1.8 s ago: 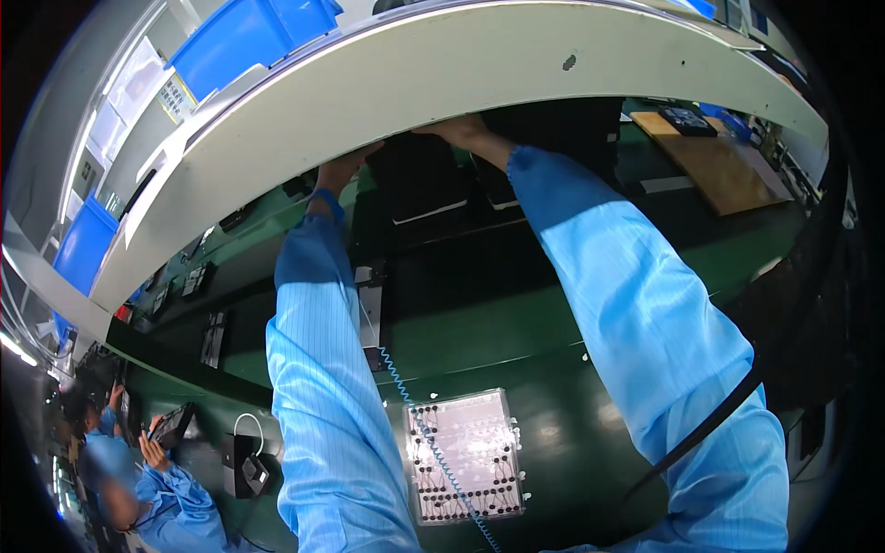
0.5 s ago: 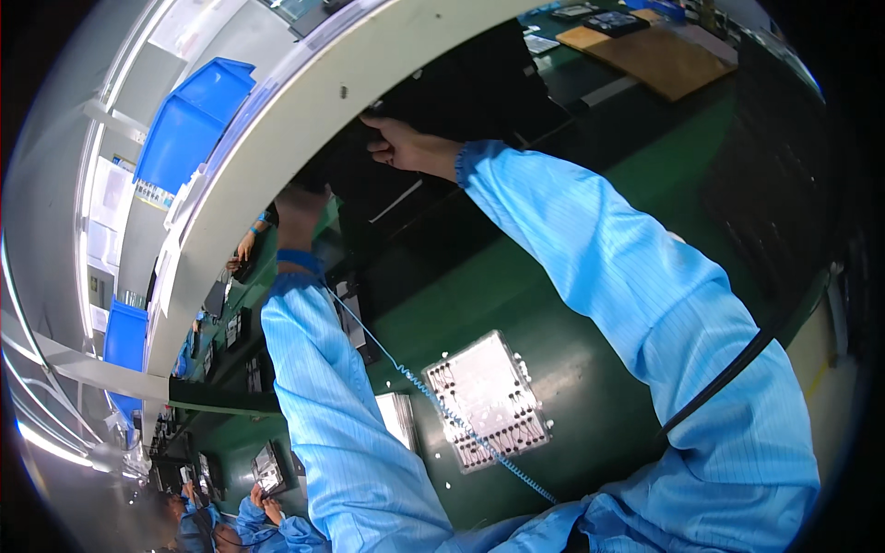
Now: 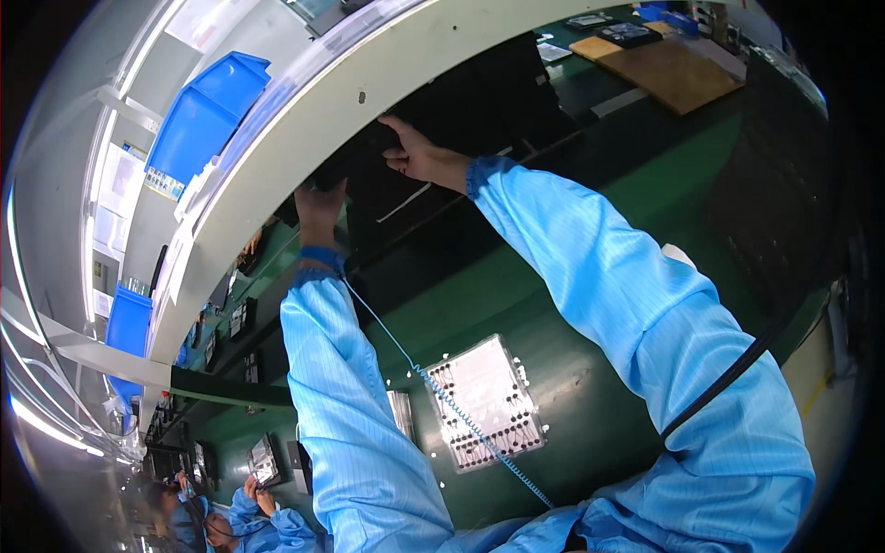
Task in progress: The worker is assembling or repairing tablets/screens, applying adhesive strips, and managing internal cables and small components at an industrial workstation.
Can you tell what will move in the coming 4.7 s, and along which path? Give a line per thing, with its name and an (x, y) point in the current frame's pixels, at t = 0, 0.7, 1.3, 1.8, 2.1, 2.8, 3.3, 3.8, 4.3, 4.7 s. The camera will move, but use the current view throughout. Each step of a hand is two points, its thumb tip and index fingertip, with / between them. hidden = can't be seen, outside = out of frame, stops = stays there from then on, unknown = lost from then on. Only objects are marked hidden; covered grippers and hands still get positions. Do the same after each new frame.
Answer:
open tablet assembly: hidden (362, 197) (579, 371) (613, 383) (611, 374) (675, 398) (628, 377) (579, 358) (605, 362) (605, 362)
stack of open tablet assemblies: (357, 163) (404, 232) (604, 410) (620, 400) (619, 387) (669, 411) (628, 388) (580, 371) (606, 371) (606, 371)
black tweezers: hidden hidden (688, 385) (731, 349) (647, 290) (750, 374) (669, 453) (703, 391) (684, 244) (709, 298)
white sheet of adhesive strips: (678, 256) (678, 256) (678, 256) (678, 256) (678, 256) (678, 256) (678, 256) (678, 256) (671, 275) (711, 341)
left hand: (298, 164)/(318, 153) (313, 253)/(360, 224) (526, 426)/(557, 404) (564, 443)/(584, 422) (622, 502)/(577, 461) (635, 513)/(595, 458) (607, 460)/(582, 431) (579, 437)/(565, 426) (596, 486)/(581, 483) (697, 386)/(710, 347)
right hand: (379, 118)/(386, 125) (472, 191)/(469, 208) (675, 404)/(656, 373) (712, 354)/(696, 343) (637, 306)/(622, 282) (743, 378)/(744, 358) (660, 463)/(646, 454) (689, 406)/(674, 407) (668, 260)/(670, 254) (696, 320)/(698, 310)

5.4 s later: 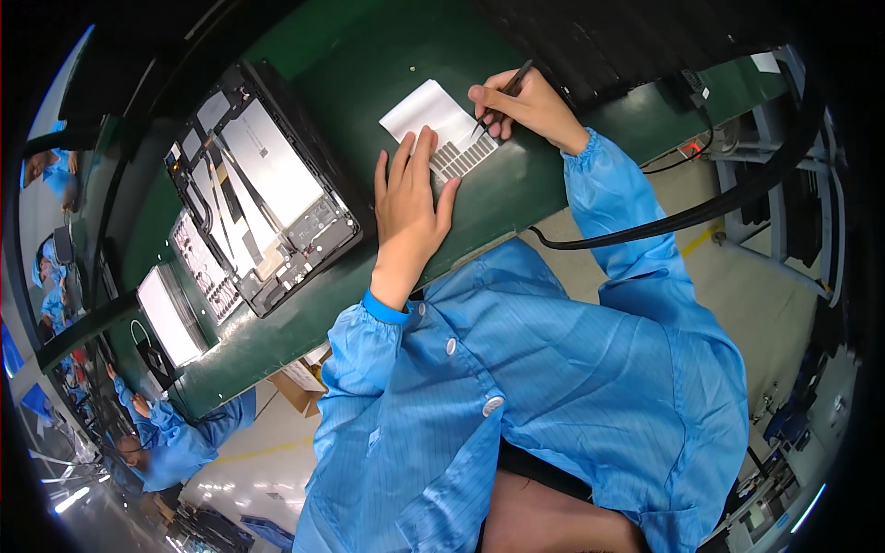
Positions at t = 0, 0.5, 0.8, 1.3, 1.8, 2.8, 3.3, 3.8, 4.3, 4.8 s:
black tweezers: (503, 95) (487, 96) (481, 104) (500, 74) (430, 25) (199, 76) (201, 74) (318, 5) (503, 97) (475, 105)
small gray adhesive strip: hidden hidden (456, 143) (457, 101) (362, 77) (195, 134) (199, 130) hidden hidden hidden
left hand: (455, 178)/(428, 132) (448, 175)/(427, 132) (450, 177)/(428, 134) (448, 167)/(433, 118) outside outside (180, 175)/(184, 150) (176, 185)/(178, 157) (450, 176)/(420, 118) (443, 160)/(420, 112)
right hand: (471, 93)/(480, 115) (464, 119)/(465, 112) (455, 125)/(463, 118) (482, 70)/(479, 71) (423, 11)/(397, 25) (176, 98)/(208, 93) (180, 97)/(212, 92) (299, 9)/(301, 6) (485, 101)/(482, 100) (462, 110)/(460, 109)

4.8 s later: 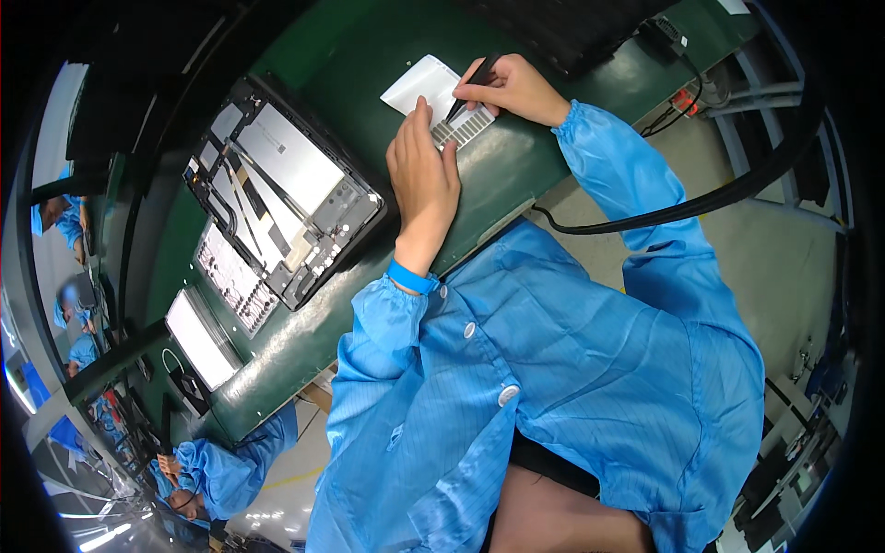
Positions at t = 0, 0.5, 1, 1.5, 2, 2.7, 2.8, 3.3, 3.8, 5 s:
black tweezers: (472, 88) (404, 22) (250, 51) (250, 50) (341, 23) (158, 192) (133, 226) (175, 225) (213, 235) (214, 240)
small gray adhesive strip: (445, 126) (353, 70) (242, 106) (244, 107) hidden hidden hidden hidden hidden hidden
small round wired component: hidden hidden hidden hidden hidden (254, 243) (254, 243) (236, 250) (206, 260) (200, 261)
left hand: (452, 145)/(422, 101) (454, 162)/(439, 112) (217, 166)/(213, 142) (231, 131)/(238, 112) (188, 192)/(186, 167) (266, 247)/(259, 239) (266, 246)/(259, 237) (245, 246)/(239, 243) (207, 256)/(209, 255) (206, 259)/(209, 249)
right hand: (460, 95)/(459, 95) (384, 21)/(381, 34) (228, 64)/(254, 70) (232, 62)/(258, 63) (316, 41)/(309, 39) (155, 220)/(160, 219) (133, 251)/(137, 253) (172, 239)/(175, 242) (223, 251)/(209, 238) (212, 244)/(203, 246)

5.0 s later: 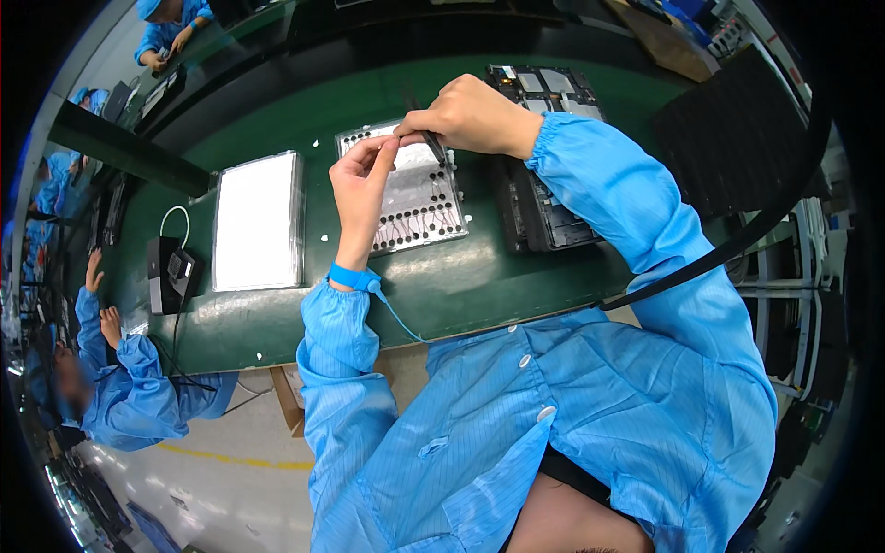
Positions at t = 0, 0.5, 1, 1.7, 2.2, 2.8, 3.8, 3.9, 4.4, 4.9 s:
open tablet assembly: (564, 155) (564, 155) (564, 155) (564, 155) (564, 155) (564, 155) (564, 155) (564, 155) (564, 155) (537, 142)
black tweezers: (427, 134) (589, 54) (610, 88) (584, 65) (561, 71) (559, 80) (563, 78) (564, 75) (569, 75) hidden
small round wired component: (397, 137) (545, 43) (588, 77) (565, 87) (563, 88) (557, 93) (554, 91) (554, 89) (555, 88) hidden
left hand: (394, 142)/(398, 138) (394, 166)/(387, 164) (582, 88)/(573, 58) (547, 84)/(535, 82) (558, 98)/(553, 93) (551, 96)/(540, 94) (545, 94)/(534, 94) (544, 95)/(531, 94) (543, 92)/(532, 87) (515, 185)/(471, 152)
right hand: (418, 136)/(410, 129) (561, 53)/(556, 46) (597, 81)/(589, 75) (568, 87)/(573, 57) (552, 82)/(540, 67) (551, 92)/(542, 70) (556, 92)/(548, 65) (557, 92)/(547, 66) (555, 91)/(552, 66) (619, 164)/(631, 152)

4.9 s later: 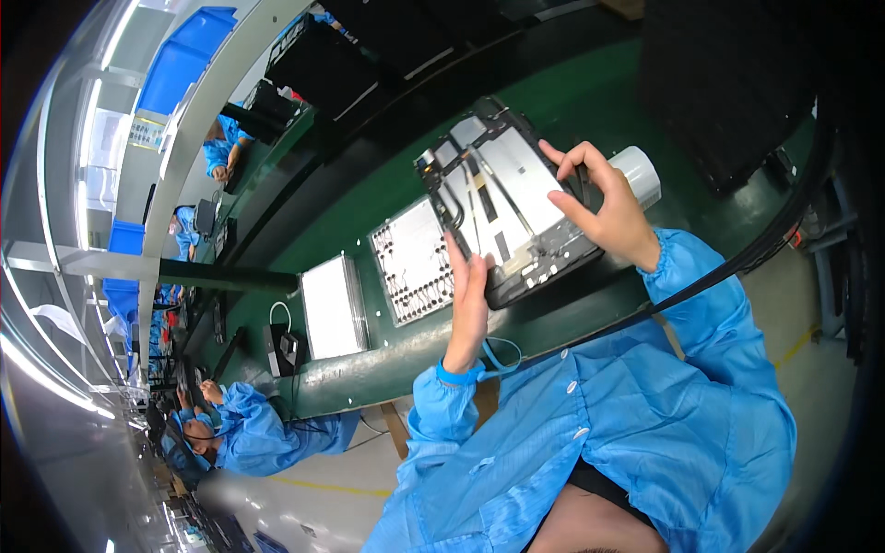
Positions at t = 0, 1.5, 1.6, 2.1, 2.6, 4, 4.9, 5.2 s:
open tablet assembly: (503, 196) (314, 212) stops
black tweezers: hidden (671, 188) (654, 178) (648, 178) (562, 111) (657, 148) (661, 159) (582, 112)
small gray adhesive strip: hidden hidden hidden (625, 200) (525, 132) hidden hidden hidden
small gray adhesive strip: hidden hidden hidden hidden hidden hidden (631, 172) (545, 135)
left hand: (475, 253)/(451, 229) (588, 197)/(615, 193) (586, 195)/(616, 196) (584, 194)/(615, 195) (440, 157)/(446, 141) (566, 172)/(590, 163) (591, 191)/(617, 187) (487, 145)/(496, 135)
right hand: (554, 198)/(564, 177) (659, 188)/(655, 180) (643, 183)/(639, 182) (639, 177)/(639, 183) (551, 109)/(539, 114) (648, 147)/(644, 150) (658, 156)/(652, 159) (570, 106)/(569, 116)

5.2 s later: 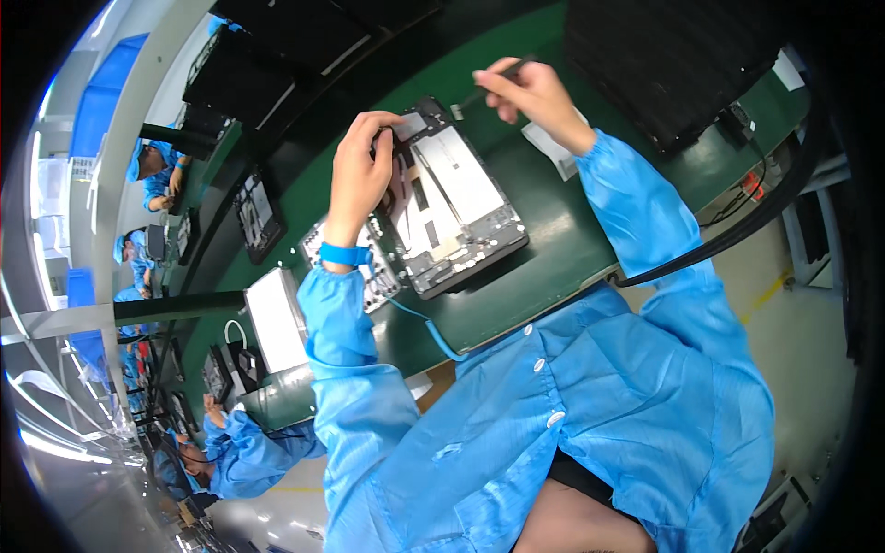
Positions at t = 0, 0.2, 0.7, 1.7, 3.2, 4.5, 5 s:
black tweezers: (495, 82) (439, 78) (440, 82) (340, 218) (319, 238) (317, 208) (416, 71)
small gray adhesive strip: (456, 112) (419, 113) (419, 119) hidden hidden hidden hidden
small round wired component: hidden hidden hidden (327, 247) (315, 243) (317, 218) (388, 91)
left hand: (392, 133)/(402, 121) (396, 131)/(397, 120) (414, 139)/(421, 127) (328, 258)/(325, 249) (312, 250)/(309, 253) (320, 226)/(313, 221) (390, 104)/(385, 91)
right hand: (480, 76)/(482, 88) (423, 75)/(438, 87) (424, 82)/(440, 95) (342, 230)/(336, 227) (326, 241)/(316, 240) (320, 215)/(316, 211) (390, 89)/(389, 80)

